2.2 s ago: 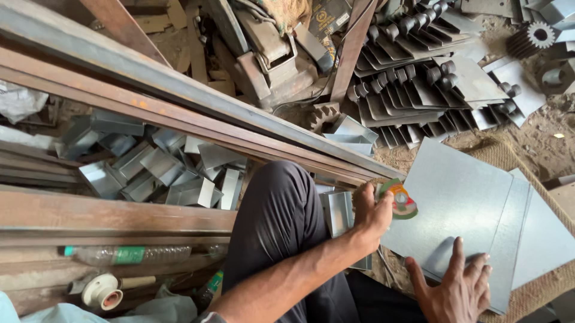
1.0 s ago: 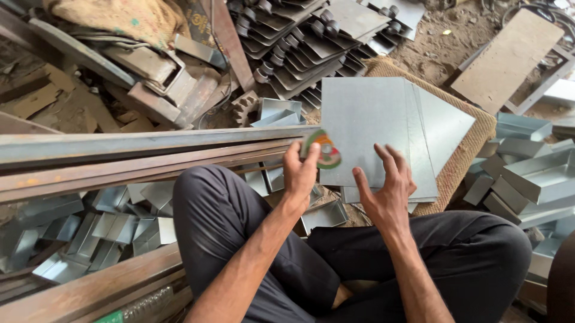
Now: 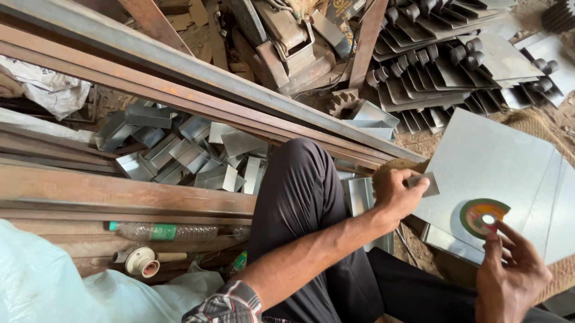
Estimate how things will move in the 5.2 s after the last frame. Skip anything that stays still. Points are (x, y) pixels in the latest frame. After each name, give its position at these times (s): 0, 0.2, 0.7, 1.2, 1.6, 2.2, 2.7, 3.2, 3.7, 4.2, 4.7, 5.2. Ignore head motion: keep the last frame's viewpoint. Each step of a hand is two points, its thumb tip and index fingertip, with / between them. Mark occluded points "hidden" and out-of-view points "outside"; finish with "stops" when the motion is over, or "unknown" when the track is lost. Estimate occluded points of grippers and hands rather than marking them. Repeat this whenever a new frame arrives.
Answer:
broken green and orange cutting disc: (483, 218) (475, 213) (473, 205) (490, 212) stops
small square metal template: (424, 185) (422, 188) (413, 189) (444, 207) (448, 211) (456, 213) (456, 216) (477, 224) (443, 210) (431, 212) stops
left hand: (426, 184)/(424, 184) (426, 185)/(424, 187) (419, 186)/(415, 187) (444, 204)/(444, 189) (440, 208)/(439, 196) (457, 211)/(456, 200) (462, 210)/(454, 203) (454, 210)/(456, 196) (428, 193)/(429, 190) (421, 197)/(420, 192) stops
right hand: (490, 238)/(499, 225) (487, 232)/(491, 224) (450, 225)/(478, 210) (442, 223)/(476, 198) (441, 224)/(478, 204) (445, 225)/(466, 219) (446, 227)/(460, 225) (463, 233)/(501, 224) (434, 226)/(466, 203) (424, 226)/(452, 201) stops

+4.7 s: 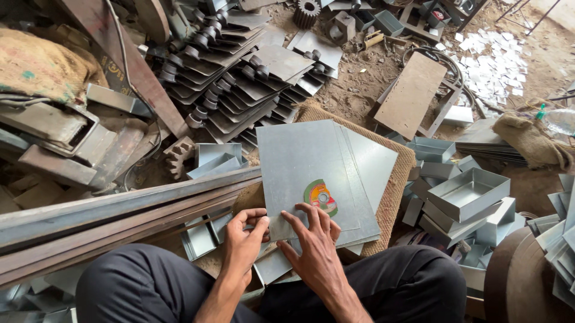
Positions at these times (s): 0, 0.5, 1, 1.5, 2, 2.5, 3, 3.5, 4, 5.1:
small square metal template: (280, 228) (281, 228) (283, 228) (281, 229) (277, 228) (279, 223) (273, 228) (244, 244) (266, 239) (279, 220)
left hand: (267, 218)/(267, 213) (267, 218)/(268, 215) (267, 218)/(269, 215) (264, 219)/(266, 215) (262, 219)/(264, 214) (267, 212)/(267, 207) (262, 216)/(259, 213) (227, 239)/(223, 230) (257, 233)/(254, 225) (257, 201)/(263, 205)
right hand: (279, 247)/(285, 212) (279, 248)/(285, 214) (280, 248)/(287, 214) (278, 249)/(283, 216) (273, 251)/(281, 216) (270, 245)/(272, 212) (270, 251)/(271, 214) (258, 253)/(261, 218) (272, 262)/(271, 233) (274, 242)/(278, 211)

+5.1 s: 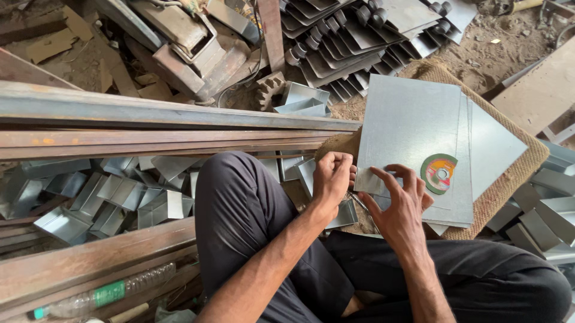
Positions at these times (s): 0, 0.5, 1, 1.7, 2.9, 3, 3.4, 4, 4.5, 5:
small square metal template: (367, 180) (364, 181) (365, 184) (364, 184) (365, 185) (366, 184) (367, 182) (372, 178) (368, 180) (374, 161)
left hand: (351, 155)/(352, 162) (353, 158)/(353, 162) (352, 162)/(352, 166) (353, 163)/(354, 167) (357, 164)/(357, 165) (356, 165)/(357, 166) (358, 166)/(356, 163) (372, 181)/(365, 181) (368, 184)/(362, 183) (366, 171)/(366, 166)
right hand: (358, 198)/(372, 170) (356, 199)/(369, 174) (355, 201)/(370, 177) (352, 202)/(370, 177) (354, 200)/(370, 174) (354, 199)/(371, 173) (354, 200)/(371, 174) (448, 235)/(511, 188) (345, 241)/(377, 201) (388, 245)/(416, 206)

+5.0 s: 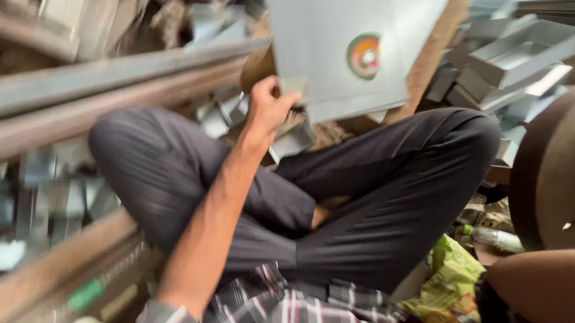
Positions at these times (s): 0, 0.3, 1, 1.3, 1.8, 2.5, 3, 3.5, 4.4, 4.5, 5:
broken green and orange cutting disc: (364, 57) (364, 57) (364, 57) (366, 77) (369, 76) (341, 96) (318, 91) (317, 84) (316, 89) (318, 93) (313, 103)
small square metal template: (293, 91) (293, 109) (300, 111) (300, 111) (300, 111) (299, 109) (297, 110) (297, 109) (297, 113) stops
left hand: (290, 105)/(289, 99) (295, 112)/(292, 110) (273, 90)/(285, 103) (272, 93)/(287, 104) (273, 92)/(287, 101) (304, 107)/(296, 111) (304, 106)/(294, 112) (304, 107)/(295, 112) (304, 108)/(296, 112) (304, 110)/(294, 115) (305, 113)/(294, 117)
right hand: (321, 177)/(335, 125) (372, 127)/(398, 66) (377, 86)/(391, 64) (370, 87)/(390, 65) (362, 91)/(384, 69) (348, 99)/(360, 93) (315, 95)/(328, 82) (316, 92)/(328, 80) (313, 99)/(325, 89) (313, 101)/(325, 91) (312, 113)/(324, 93)

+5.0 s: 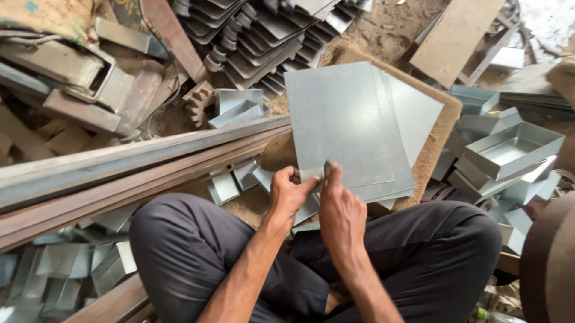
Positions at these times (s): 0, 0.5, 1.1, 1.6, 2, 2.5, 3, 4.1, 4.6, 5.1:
broken green and orange cutting disc: (328, 173) (323, 169) (329, 178) (333, 185) (333, 174) (326, 176) (330, 179) (415, 172) (418, 179) (420, 180)
small square metal template: (311, 179) (309, 177) (310, 176) (319, 172) (320, 175) (308, 174) (309, 175) (278, 162) (278, 166) (293, 176)
large square galvanized metal sheet: (337, 126) (337, 126) (337, 126) (337, 126) (337, 126) (337, 126) (337, 126) (320, 121) (330, 129) (352, 172)
left hand: (319, 178)/(308, 181) (314, 176)/(307, 180) (315, 174)/(307, 175) (323, 170)/(311, 174) (325, 172)/(314, 175) (312, 171)/(304, 175) (313, 172)/(305, 175) (282, 164)/(268, 157) (282, 168)/(269, 158) (296, 180)/(291, 165)
right hand: (327, 182)/(338, 165) (325, 177)/(334, 167) (322, 190)/(330, 175) (328, 191)/(341, 183) (328, 177)/(341, 171) (320, 179)/(331, 167) (326, 186)/(338, 173) (411, 168)/(418, 164) (417, 174)/(424, 159) (420, 180)/(416, 169)

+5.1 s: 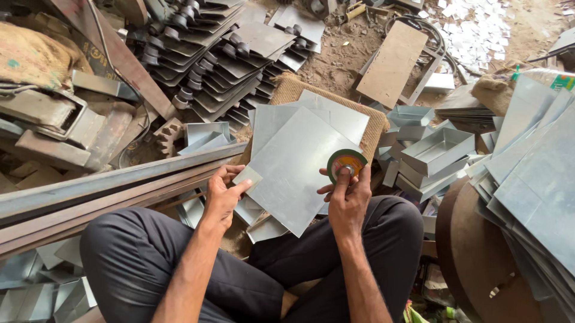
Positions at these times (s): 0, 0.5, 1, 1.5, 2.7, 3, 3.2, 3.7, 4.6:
broken green and orange cutting disc: (347, 168) (344, 165) (330, 162) (263, 159) (248, 164) (251, 164) (248, 160) (249, 164) (245, 166)
small square metal template: (248, 179) (243, 175) (245, 170) (251, 166) (246, 173) stops
large square galvanized metal sheet: (299, 170) (293, 168) (289, 166) (302, 160) (292, 166) stops
left hand: (251, 182)/(246, 170) (247, 177)/(241, 164) (248, 174)/(244, 159) (254, 171)/(248, 157) (250, 173)/(246, 162) stops
right hand: (345, 167)/(344, 159) (341, 163)/(341, 157) (327, 167)/(329, 161) (268, 169)/(268, 164) (253, 173)/(254, 167) (254, 172)/(254, 165) (252, 170)/(254, 164) (252, 171)/(254, 165) (245, 174)/(242, 162)

